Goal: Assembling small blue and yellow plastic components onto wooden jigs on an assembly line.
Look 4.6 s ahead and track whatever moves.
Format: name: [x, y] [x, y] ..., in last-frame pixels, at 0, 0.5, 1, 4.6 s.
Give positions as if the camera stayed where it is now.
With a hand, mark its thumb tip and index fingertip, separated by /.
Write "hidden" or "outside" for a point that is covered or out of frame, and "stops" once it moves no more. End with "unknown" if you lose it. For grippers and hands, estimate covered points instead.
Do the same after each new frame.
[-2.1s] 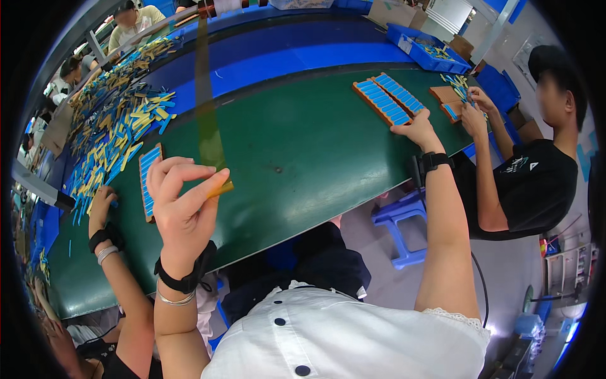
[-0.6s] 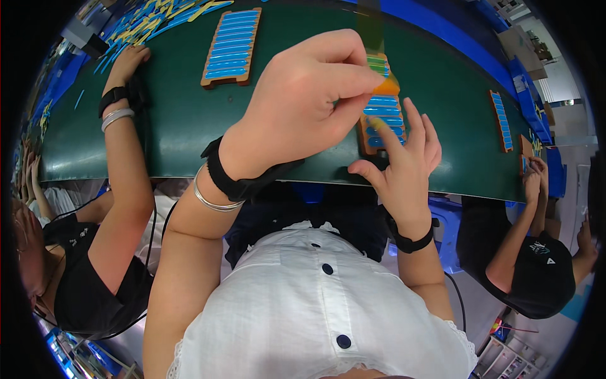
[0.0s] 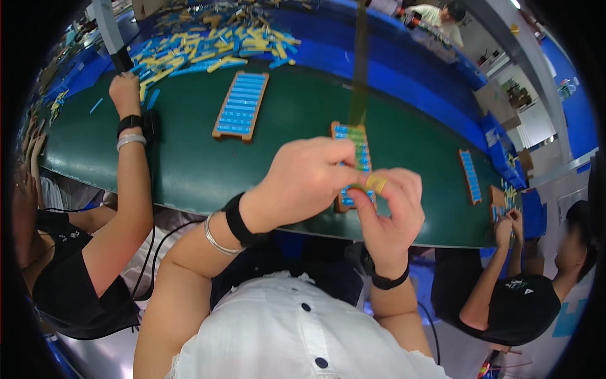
amber tape strip: [357, 123] [423, 216] [389, 259] [362, 163]
left hand: [343, 177]/[353, 175] [390, 287]/[401, 290] [419, 98]/[404, 119] unknown
right hand: [352, 193]/[367, 180] [403, 301]/[414, 305] [370, 328]/[377, 331] [365, 206]/[362, 198]

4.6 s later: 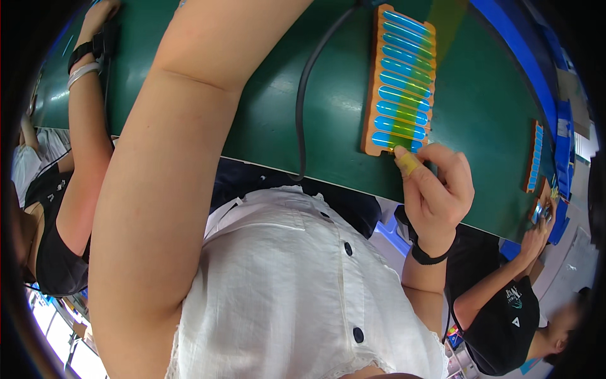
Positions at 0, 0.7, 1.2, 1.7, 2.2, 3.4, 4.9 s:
amber tape strip: [421, 81] [420, 74] [391, 54] [401, 38] [417, 37] [447, 4] [386, 260]
bunch of blue and yellow plastic pieces: [401, 107] [401, 107] [401, 107] [401, 107] [401, 107] [397, 97] [350, 220]
right hand: [405, 165]/[404, 154] [406, 137]/[412, 136] [393, 78]/[390, 87] [387, 106]/[392, 100] [397, 75]/[398, 80] [402, 66]/[428, 37] [381, 288]/[387, 253]

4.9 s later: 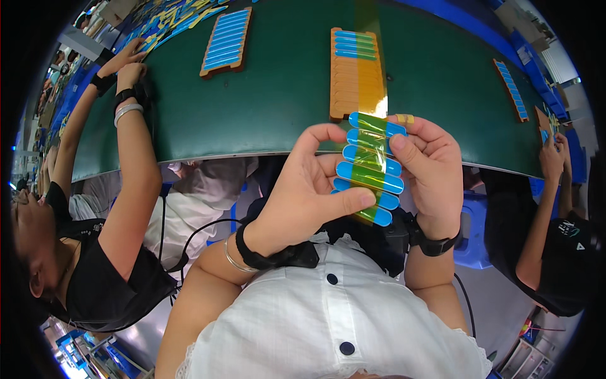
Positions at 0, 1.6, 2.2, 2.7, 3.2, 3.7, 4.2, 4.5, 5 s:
amber tape strip: [371, 99] [352, 130] [302, 105] [313, 127] [291, 119] [236, 107] [133, 150] [104, 182] [69, 177]
wooden jig: [358, 73] [358, 73] [358, 73] [358, 73] [358, 73] [358, 73] [337, 80] [286, 115] [171, 134]
bunch of blue and yellow plastic pieces: [370, 169] [362, 181] [346, 173] [357, 186] [358, 79] [358, 79] [313, 90] [241, 107] [164, 139]
left hand: [372, 195]/[350, 134] [319, 168]/[351, 159] [279, 151]/[311, 120] [317, 187]/[321, 133] [271, 214]/[299, 105] [205, 212]/[245, 122] [123, 253]/[180, 158] [111, 277]/[148, 186] [85, 286]/[108, 187]
right hand: [390, 134]/[382, 119] [366, 158]/[362, 155] [375, 76]/[381, 62] [339, 187]/[338, 165] [402, 108]/[401, 103] [368, 52]/[394, 40] [297, 130]/[307, 74] [241, 189]/[232, 149] [151, 174]/[127, 141]

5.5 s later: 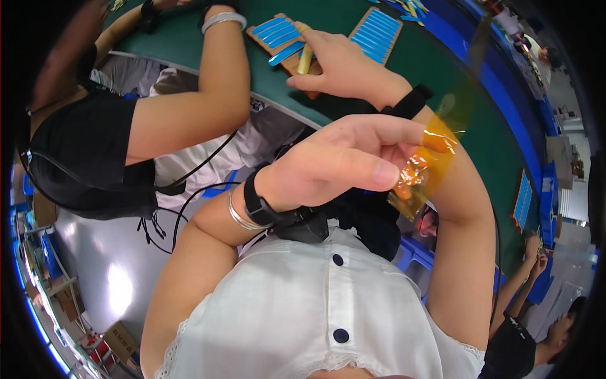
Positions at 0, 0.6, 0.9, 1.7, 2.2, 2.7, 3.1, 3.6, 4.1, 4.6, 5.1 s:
amber tape strip: [437, 142] [478, 155] [471, 156] [492, 207] [526, 241] [515, 230] [496, 222] [494, 222] [491, 221] [492, 220] [493, 210]
wooden jig: [292, 52] [252, 16] stops
wooden jig: [375, 38] [373, 45] [405, 70] [463, 154] [463, 154] [457, 156] [451, 158] [461, 160] [456, 158] stops
bunch of blue and yellow plastic pieces: [298, 54] [312, 55] [312, 55] [312, 55] [312, 55] hidden hidden hidden hidden hidden hidden
row of blue plastic pieces: [376, 37] [373, 45] [405, 70] [463, 152] [463, 152] [457, 154] [451, 157] [461, 159] stops
left hand: [392, 175]/[440, 143] [430, 234]/[453, 176] [428, 213]/[461, 174] [477, 232]/[483, 214] [513, 197]/[493, 191] [494, 173]/[491, 137] [495, 158]/[480, 111] [450, 210]/[469, 182] [455, 217]/[466, 184] [464, 205]/[474, 170] [467, 184]/[473, 146]
right hand: [290, 83]/[294, 28] [392, 49]/[360, 27] [427, 80]/[399, 54] [455, 254]/[469, 252] [487, 291]/[499, 293] [478, 285]/[492, 285] [467, 275]/[475, 274] [462, 271]/[475, 270] [460, 270]/[473, 269] stops

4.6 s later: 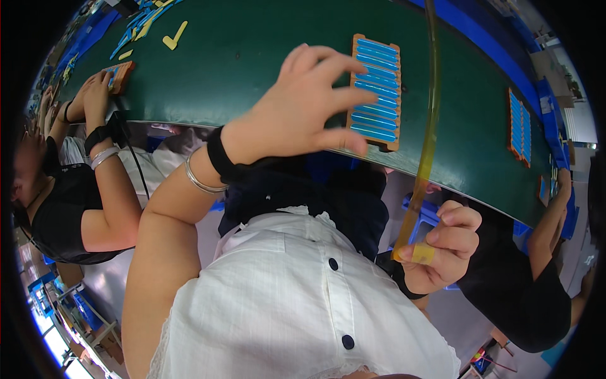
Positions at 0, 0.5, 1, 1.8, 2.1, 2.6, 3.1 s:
amber tape strip: [425, 166] [422, 148] [416, 148] [406, 152] [403, 161] [459, 152] [447, 145]
left hand: [360, 156]/[367, 99] [369, 122]/[363, 67] [373, 107]/[361, 61] [369, 115]/[356, 70] outside/[400, 28] [389, 47]/[391, 38] [361, 85]/[371, 60]
right hand: [382, 255]/[399, 254] [381, 253]/[396, 251] [379, 252]/[391, 251] [369, 252]/[376, 252] [367, 247]/[372, 249] [412, 277]/[424, 270] [408, 258]/[426, 250]

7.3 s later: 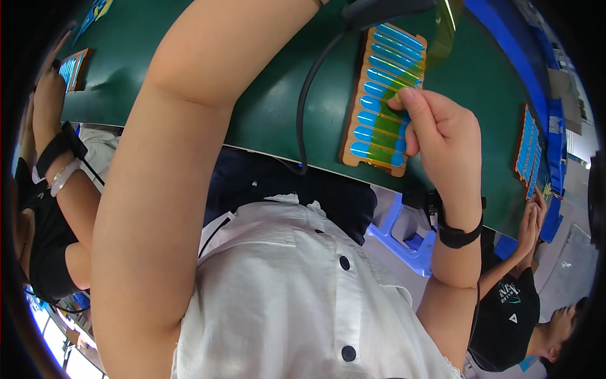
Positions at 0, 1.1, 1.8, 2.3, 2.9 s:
amber tape strip: [402, 90] [435, 36] hidden hidden [423, 343]
wooden jig: [386, 98] [386, 98] outside outside outside
row of blue plastic pieces: [386, 98] outside hidden hidden [360, 318]
right hand: [403, 92]/[395, 106] [528, 124]/[491, 49] [226, 71]/outside unknown

